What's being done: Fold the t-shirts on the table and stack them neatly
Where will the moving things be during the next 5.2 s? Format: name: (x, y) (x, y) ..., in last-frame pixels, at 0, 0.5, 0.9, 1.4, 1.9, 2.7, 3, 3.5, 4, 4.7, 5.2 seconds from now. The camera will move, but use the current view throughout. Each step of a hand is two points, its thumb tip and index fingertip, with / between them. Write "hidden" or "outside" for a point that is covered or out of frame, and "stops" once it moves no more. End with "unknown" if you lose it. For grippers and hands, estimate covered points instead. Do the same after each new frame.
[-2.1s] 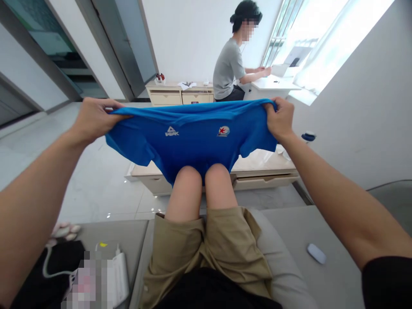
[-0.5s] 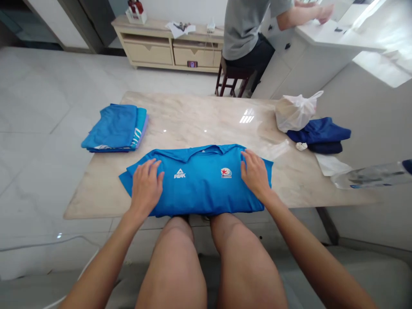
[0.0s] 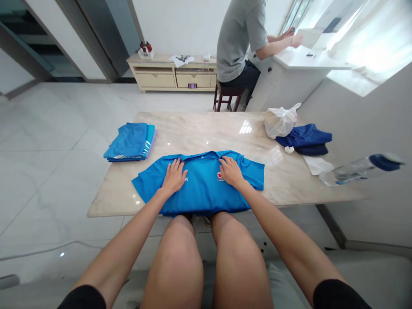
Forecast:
bright blue t-shirt with white logos: (202, 187) (203, 185) (202, 184) (205, 179) (204, 182) (205, 174) (204, 173) (204, 167) (204, 163) (201, 159) (201, 168)
left hand: (186, 170)/(184, 162) (185, 162)/(182, 153) (184, 176)/(180, 164) (187, 159)/(184, 150) (182, 186)/(180, 174) (184, 159)/(183, 149) (184, 151)/(184, 142) (184, 145)/(184, 137) (183, 147)/(182, 139) (174, 173)/(172, 161) (171, 195)/(171, 181)
right hand: (221, 165)/(218, 159) (221, 161)/(224, 152) (223, 173)/(227, 162) (223, 157)/(227, 148) (232, 188)/(235, 175) (229, 160)/(232, 151) (226, 151)/(229, 143) (225, 147)/(228, 139) (222, 149)/(224, 139) (229, 172)/(231, 161) (232, 194)/(235, 180)

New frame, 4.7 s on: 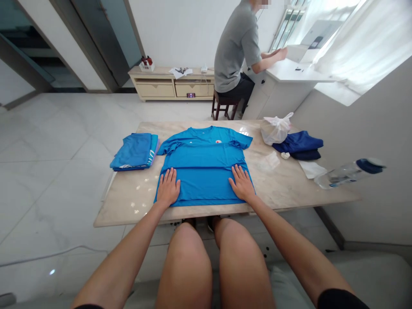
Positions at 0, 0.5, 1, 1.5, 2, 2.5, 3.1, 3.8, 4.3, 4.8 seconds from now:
bright blue t-shirt with white logos: (203, 167) (204, 175) (207, 176) (206, 177) (210, 187) (208, 184) (208, 190) (206, 194) stops
left hand: (179, 181)/(176, 169) (177, 202)/(175, 188) (180, 192)/(180, 182) (181, 193)/(178, 181) (177, 219)/(175, 206) (184, 187)/(182, 175) (183, 197)/(180, 184) (185, 193)/(183, 181) (160, 190)/(160, 181) (153, 190)/(154, 182)
right hand: (230, 179)/(232, 167) (234, 199)/(236, 186) (238, 186)/(237, 181) (231, 187)/(234, 175) (242, 206)/(242, 204) (231, 185)/(234, 173) (231, 194)/(234, 182) (229, 188)/(230, 177) (261, 175)/(266, 174) (264, 168)/(267, 170)

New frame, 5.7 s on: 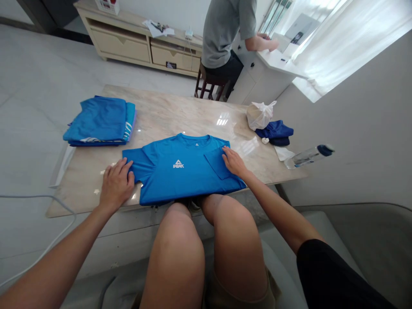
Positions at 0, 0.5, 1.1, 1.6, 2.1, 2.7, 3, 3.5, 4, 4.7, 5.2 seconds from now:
bright blue t-shirt with white logos: (188, 172) (189, 171) (193, 171) (202, 170) (199, 167) (194, 170) (195, 170) (195, 167) (194, 123) (190, 145) (188, 146)
left hand: (132, 171)/(133, 161) (133, 171)/(132, 163) (143, 159)/(135, 157) (178, 166)/(176, 157) (178, 165)/(174, 152) (165, 147)/(155, 135) (169, 151)/(160, 144) (171, 134)/(166, 130) (166, 90)/(157, 102) (141, 149)/(147, 150) (166, 159)/(167, 157)
right hand: (223, 155)/(221, 148) (245, 160)/(242, 156) (245, 164)/(243, 162) (245, 165)/(242, 163) (244, 165)/(242, 163) (231, 150)/(232, 144) (221, 152)/(220, 142) (221, 131)/(225, 128) (233, 99)/(235, 98) (232, 155)/(227, 156) (220, 159)/(218, 157)

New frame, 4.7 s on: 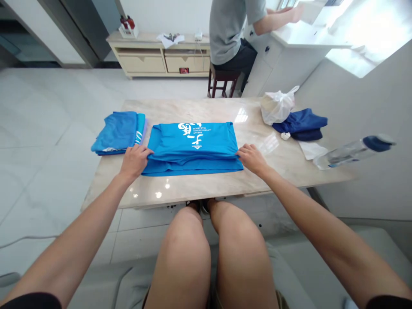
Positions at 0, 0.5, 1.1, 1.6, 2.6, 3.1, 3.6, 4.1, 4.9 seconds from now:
bright blue t-shirt with white logos: (193, 149) (190, 149) (189, 149) (192, 161) (197, 174) (197, 173) (198, 173) (199, 175) (199, 171)
left hand: (147, 156)/(154, 156) (171, 164)/(172, 162) (169, 157)/(172, 156) (176, 177)/(178, 164) (167, 144)/(161, 150) (170, 149)/(162, 152) (169, 166)/(158, 167) (167, 181)/(156, 176) (156, 154)/(157, 153)
right hand: (240, 157)/(235, 157) (226, 161)/(225, 159) (219, 155)/(217, 152) (217, 168)/(216, 156) (232, 146)/(234, 148) (228, 147)/(233, 150) (230, 162)/(238, 164) (239, 169)/(244, 162) (227, 163)/(225, 155)

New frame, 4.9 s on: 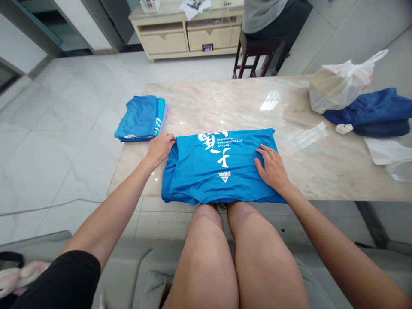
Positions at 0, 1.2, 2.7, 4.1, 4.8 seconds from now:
bright blue t-shirt with white logos: (222, 167) (221, 164) (222, 152) stops
left hand: (175, 142)/(176, 141) (205, 154)/(199, 141) outside/(202, 272) outside (185, 249)/(194, 229)
right hand: (256, 159)/(254, 149) (251, 150)/(255, 137) outside outside (240, 260)/(235, 232)

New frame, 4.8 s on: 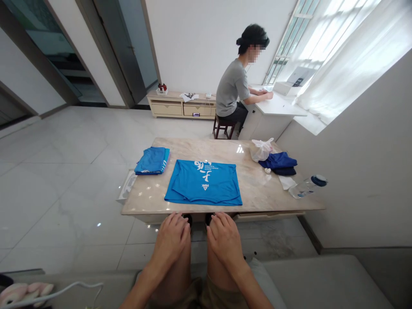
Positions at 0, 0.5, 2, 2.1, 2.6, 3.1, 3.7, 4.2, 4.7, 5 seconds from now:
right hand: (211, 226)/(209, 215) (215, 217)/(215, 216) (218, 220)/(214, 220) (218, 220)/(214, 220) (217, 220)/(213, 220) (218, 220)/(214, 219) (219, 220)/(215, 219) (223, 220)/(217, 220) (223, 220)/(217, 221) (217, 219)/(212, 223)

